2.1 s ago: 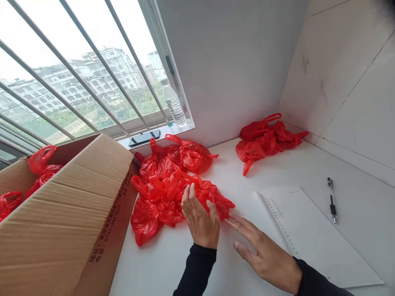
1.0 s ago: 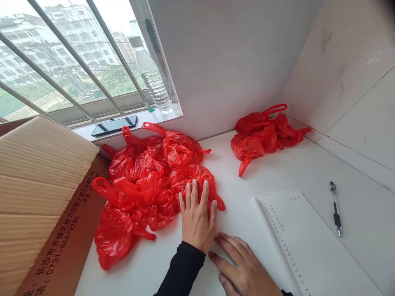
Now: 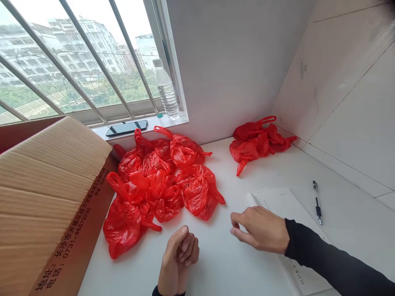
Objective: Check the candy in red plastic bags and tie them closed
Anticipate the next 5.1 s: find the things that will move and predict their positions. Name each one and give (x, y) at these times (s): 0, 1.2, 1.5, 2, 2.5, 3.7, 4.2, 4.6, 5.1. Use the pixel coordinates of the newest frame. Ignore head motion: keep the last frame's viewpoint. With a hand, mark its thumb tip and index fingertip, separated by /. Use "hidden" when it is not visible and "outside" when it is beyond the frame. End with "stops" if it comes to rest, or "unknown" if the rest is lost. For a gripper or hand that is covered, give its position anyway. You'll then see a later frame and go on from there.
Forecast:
red plastic bag of candy: (244, 152) (244, 163) (241, 172) (239, 231) (230, 268) (234, 277) (239, 282) (238, 290) outside
left hand: (185, 226)/(182, 253) (185, 273)/(175, 284) (190, 229)/(189, 251) (219, 236)/(216, 217) (217, 280)/(213, 275) (200, 295)/(202, 263) (214, 294)/(212, 263) outside/(223, 277) outside/(209, 270)
right hand: (237, 229)/(241, 233) (252, 159)/(251, 158) (250, 169)/(246, 168) (240, 210)/(241, 209) (247, 254)/(242, 248) (257, 253)/(252, 255) (253, 249)/(243, 232) (249, 257)/(239, 229) (256, 248)/(247, 248)

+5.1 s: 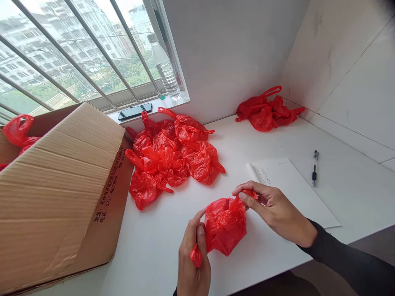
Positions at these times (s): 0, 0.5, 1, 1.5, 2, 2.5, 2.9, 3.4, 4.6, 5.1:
red plastic bag of candy: (225, 224) (224, 224) (227, 227) (227, 226) (222, 219) (221, 218) (220, 214) (221, 218) (226, 219) (227, 221)
left hand: (201, 227)/(206, 212) (213, 235)/(206, 216) (220, 239)/(221, 222) (216, 238)/(219, 222) (204, 239)/(207, 243) (213, 234)/(215, 227) (215, 235)/(208, 216) (210, 240)/(209, 214) (200, 220)/(200, 218) (206, 226)/(203, 226)
right hand: (239, 193)/(233, 195) (243, 187)/(236, 182) (236, 199)/(233, 186) (243, 189)/(243, 201) (248, 179)/(247, 189) (251, 183)/(236, 193) (245, 194)/(234, 183) (232, 217)/(228, 187) (247, 195)/(248, 194) (251, 203)/(253, 208)

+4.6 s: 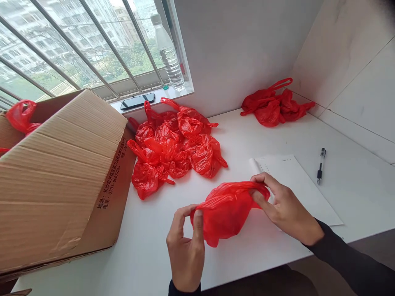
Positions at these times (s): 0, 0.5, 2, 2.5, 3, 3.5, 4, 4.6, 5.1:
red plastic bag of candy: (226, 212) (228, 213) (230, 222) (235, 225) (234, 227) (235, 222) (231, 226) (229, 228) (231, 231)
left hand: (200, 212)/(200, 210) (206, 217)/(203, 217) (219, 208)/(231, 204) unknown
right hand: (249, 189)/(249, 189) (254, 197)/(255, 202) (232, 237)/(232, 228) (241, 223)/(234, 193) (261, 227)/(261, 226) (239, 245)/(229, 202) (236, 228)/(222, 213) (231, 226)/(217, 205) (230, 213)/(211, 210)

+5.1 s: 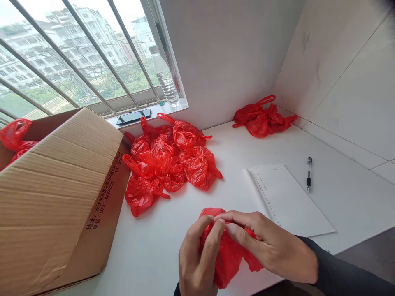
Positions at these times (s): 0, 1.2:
red plastic bag of candy: (226, 247) (231, 240)
right hand: (225, 227)/(206, 224) (234, 203)/(234, 217)

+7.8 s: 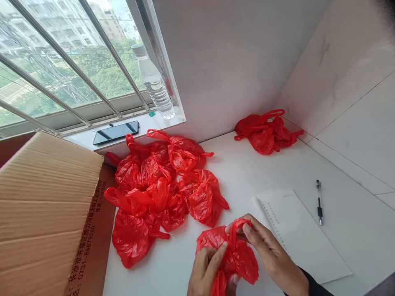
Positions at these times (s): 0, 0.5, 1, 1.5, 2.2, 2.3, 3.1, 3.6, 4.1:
red plastic bag of candy: (228, 252) (229, 253) (231, 259) (229, 261) (234, 270) (234, 275) (233, 275) (243, 272) (237, 270)
left hand: (233, 272)/(226, 245) (231, 269)/(228, 261) (216, 281)/(220, 272) (205, 276)/(204, 266) (211, 277)/(203, 268) (200, 274)/(201, 276) outside/(198, 274) outside outside/(202, 281)
right hand: (243, 222)/(233, 234) (238, 263)/(230, 235) (249, 241)/(247, 252) (254, 238)/(251, 238) (257, 255)/(253, 245) (264, 242)/(264, 255) (263, 279)/(258, 293) (246, 262)/(239, 263) (238, 260)/(231, 259)

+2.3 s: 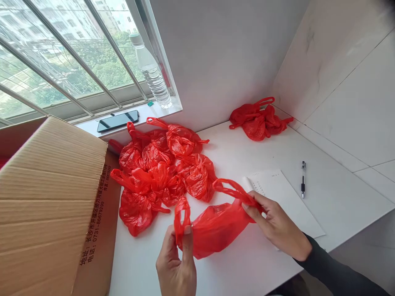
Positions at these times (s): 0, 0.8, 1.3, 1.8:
red plastic bag of candy: (219, 227) (220, 230) (228, 228) (223, 227)
left hand: (191, 226)/(193, 231) (189, 238)/(190, 227) (209, 237)/(201, 244) (189, 237)/(193, 231)
right hand: (244, 202)/(245, 214) (245, 236)/(240, 245) (233, 226)/(227, 227) (227, 225)/(221, 224)

